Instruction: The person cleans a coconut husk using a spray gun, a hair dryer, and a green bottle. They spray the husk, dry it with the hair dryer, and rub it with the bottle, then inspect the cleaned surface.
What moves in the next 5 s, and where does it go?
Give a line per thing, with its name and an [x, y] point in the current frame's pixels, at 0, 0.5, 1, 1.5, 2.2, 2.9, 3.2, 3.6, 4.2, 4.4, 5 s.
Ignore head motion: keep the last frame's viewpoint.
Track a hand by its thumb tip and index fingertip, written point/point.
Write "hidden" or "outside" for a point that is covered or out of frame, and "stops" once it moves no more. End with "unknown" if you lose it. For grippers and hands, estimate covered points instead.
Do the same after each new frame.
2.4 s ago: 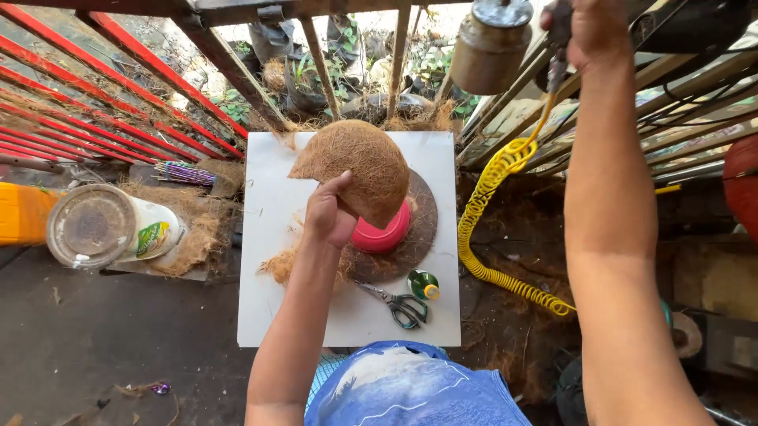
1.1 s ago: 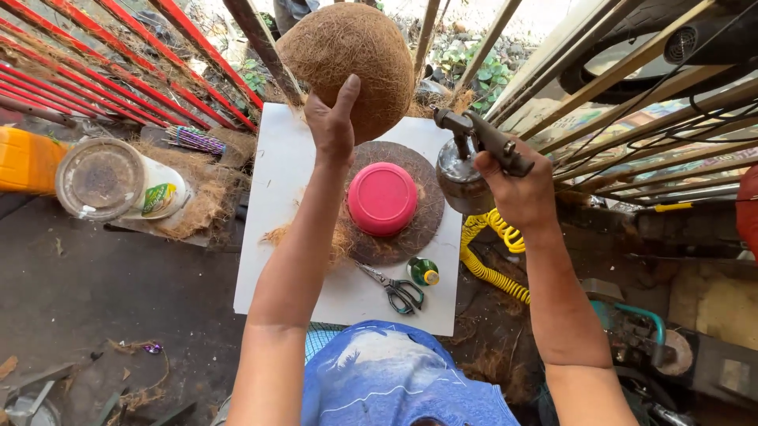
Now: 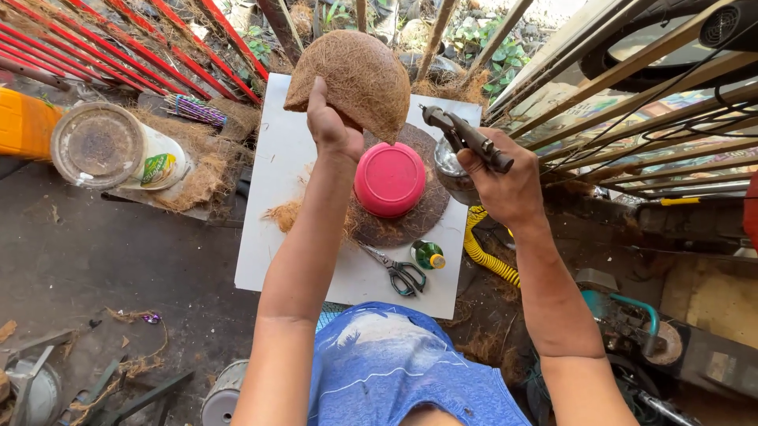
brown coconut husk bowl: [352, 80] [350, 80] [325, 84] [338, 94] [341, 106] [340, 102] [334, 98] [338, 94] [317, 92] [321, 95] [307, 114]
metal spray gun: [464, 151] [462, 162] [459, 169] [453, 164] [452, 151] [445, 146] [435, 158] [436, 156] [453, 161] [451, 161] [446, 163]
left hand: [319, 80]/[332, 68] [298, 94]/[313, 76] [279, 116]/[293, 95] [290, 107]/[305, 96] [299, 101]/[304, 86] [322, 101]/[315, 111] [328, 105]/[325, 86] [321, 115]/[319, 108] [276, 125]/[286, 113] [278, 132]/[291, 122] [273, 130]/[287, 111]
right hand: [458, 153]/[467, 134] [456, 164]/[465, 148] [448, 177]/[459, 158] [454, 170]/[460, 150] [454, 158]/[464, 146] [440, 147]/[452, 133] [428, 159]/[438, 147] [430, 159]/[437, 140] [447, 160]/[452, 151] [447, 162]/[453, 152] [445, 166]/[449, 155]

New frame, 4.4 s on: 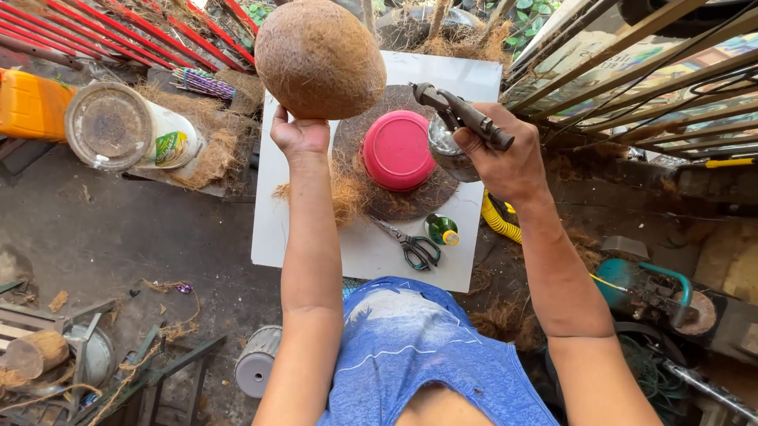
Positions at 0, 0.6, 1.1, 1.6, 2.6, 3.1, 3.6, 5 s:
brown coconut husk bowl: [320, 59] [307, 81] [324, 85] [324, 88] [355, 100] [325, 115] [316, 125] [380, 238]
metal spray gun: [457, 128] [451, 131] [447, 125] [448, 127] hidden hidden outside hidden
left hand: [277, 102]/[290, 90] [271, 101]/[286, 78] [269, 87]/[282, 59] [264, 75]/[275, 42] [300, 119]/[316, 104] [270, 149]/[279, 133] [236, 158]/[268, 124] [325, 221]/[357, 214]

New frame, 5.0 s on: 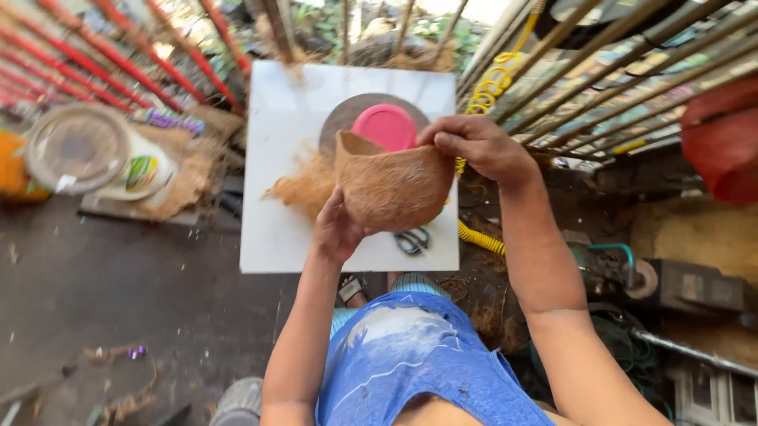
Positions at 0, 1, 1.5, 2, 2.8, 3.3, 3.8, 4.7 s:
brown coconut husk bowl: [394, 183] [533, 67] [477, 88] [381, 120] [301, 183] [300, 195] [288, 197] [305, 207]
black hair dryer: hidden outside outside [554, 80] [418, 144] [386, 175] [351, 213] [405, 160]
left hand: [337, 185]/[364, 181] [487, 83]/[492, 72] [434, 115]/[442, 100] [343, 161]/[361, 144] [275, 215]/[243, 194] [271, 214]/[261, 200] [288, 211]/[260, 216] [259, 237]/[278, 215]
right hand: [429, 140]/[416, 142] outside outside [584, 133]/[538, 122] [460, 183]/[420, 172] [419, 215]/[393, 202] [385, 249]/[377, 242] [446, 189]/[404, 189]

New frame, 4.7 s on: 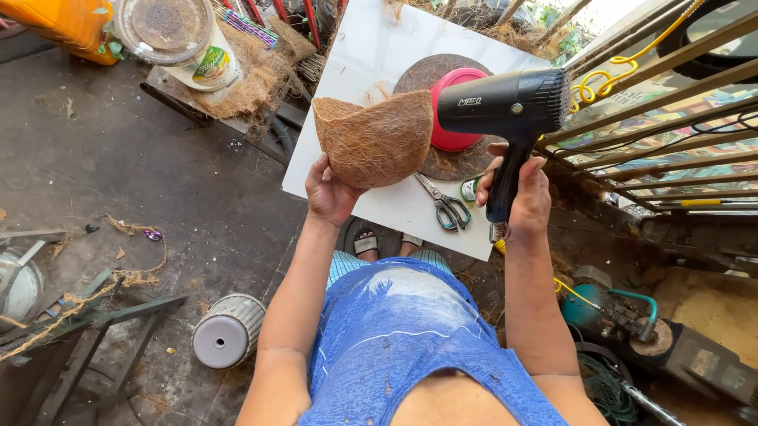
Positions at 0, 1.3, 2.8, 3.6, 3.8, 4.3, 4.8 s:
brown coconut husk bowl: [374, 140] [349, 151] [351, 151] [360, 129] stops
black hair dryer: [507, 116] [469, 142] [439, 161] [426, 163] [417, 165] [423, 153] [427, 144]
left hand: [322, 152]/[345, 139] [323, 160]/[360, 150] [316, 159]/[359, 157] [337, 147]/[324, 137] [349, 149]/[321, 139] [372, 161]/[309, 134] [375, 172]/[339, 130]
right hand: [541, 159]/[490, 148] [508, 194]/[463, 179] [470, 210]/[448, 206] [451, 210]/[438, 203] [440, 213]/[429, 207] [446, 201]/[433, 204] [451, 189]/[432, 181]

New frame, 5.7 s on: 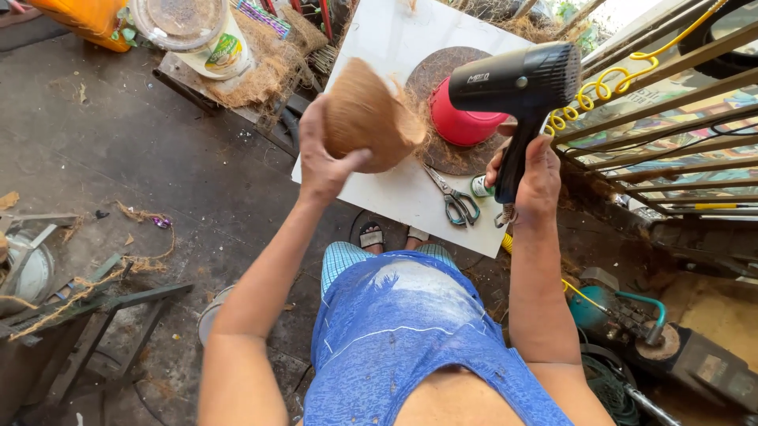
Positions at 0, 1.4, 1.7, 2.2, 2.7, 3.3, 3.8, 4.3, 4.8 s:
brown coconut husk bowl: [370, 118] [361, 101] [360, 102] [356, 103] [356, 97] [355, 92] [356, 89] [356, 86] [380, 112]
black hair dryer: [519, 92] [441, 156] [442, 156] [436, 159] [452, 144] [433, 142] [427, 144] [436, 143] [508, 91]
left hand: [370, 154]/[322, 96] [331, 144]/[376, 143] [328, 145]/[377, 145] [324, 148]/[374, 146] [324, 140]/[377, 139] [321, 139]/[373, 136] [322, 133]/[372, 133] [323, 133]/[372, 130] [326, 133]/[363, 127]
right hand: [546, 134]/[500, 132] [460, 203]/[446, 202] [466, 203]/[452, 195] [459, 207]/[447, 204] [470, 195]/[449, 195] [452, 191]/[436, 192] [449, 191]/[435, 187] [459, 189]/[442, 188] [536, 144]/[490, 131]

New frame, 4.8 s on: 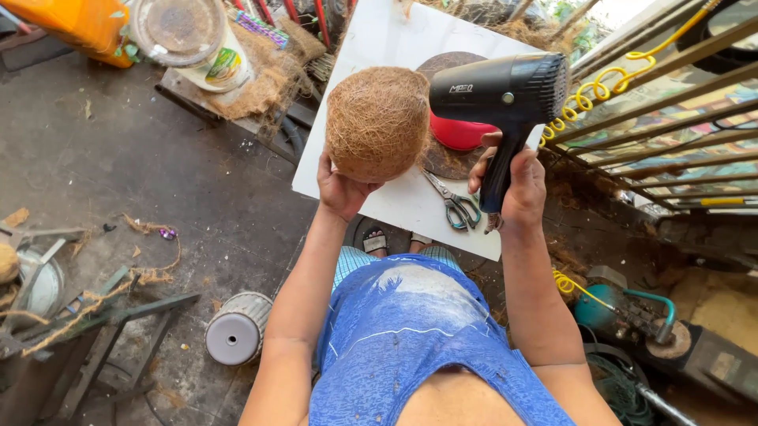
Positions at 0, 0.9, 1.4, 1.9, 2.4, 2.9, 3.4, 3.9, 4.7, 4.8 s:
brown coconut husk bowl: [378, 123] [593, 115] [650, 133] [642, 129] [614, 107] [572, 81] [541, 97] [417, 166] [357, 159] [362, 161]
black hair dryer: [502, 101] outside outside outside outside outside hidden hidden hidden hidden
green bottle with yellow cap: [506, 185] [506, 185] [506, 185] [506, 185] [506, 185] [506, 185] [506, 185] [486, 190] [466, 145] [424, 134]
left hand: [325, 147]/[361, 138] [530, 108]/[553, 110] [592, 113]/[612, 116] [577, 119]/[595, 121] [547, 117]/[569, 105] [512, 113]/[528, 95] [518, 141]/[471, 87] [390, 159]/[407, 144] [315, 157]/[347, 141] [317, 159]/[349, 142]
right hand: [531, 152]/[486, 140] outside unknown

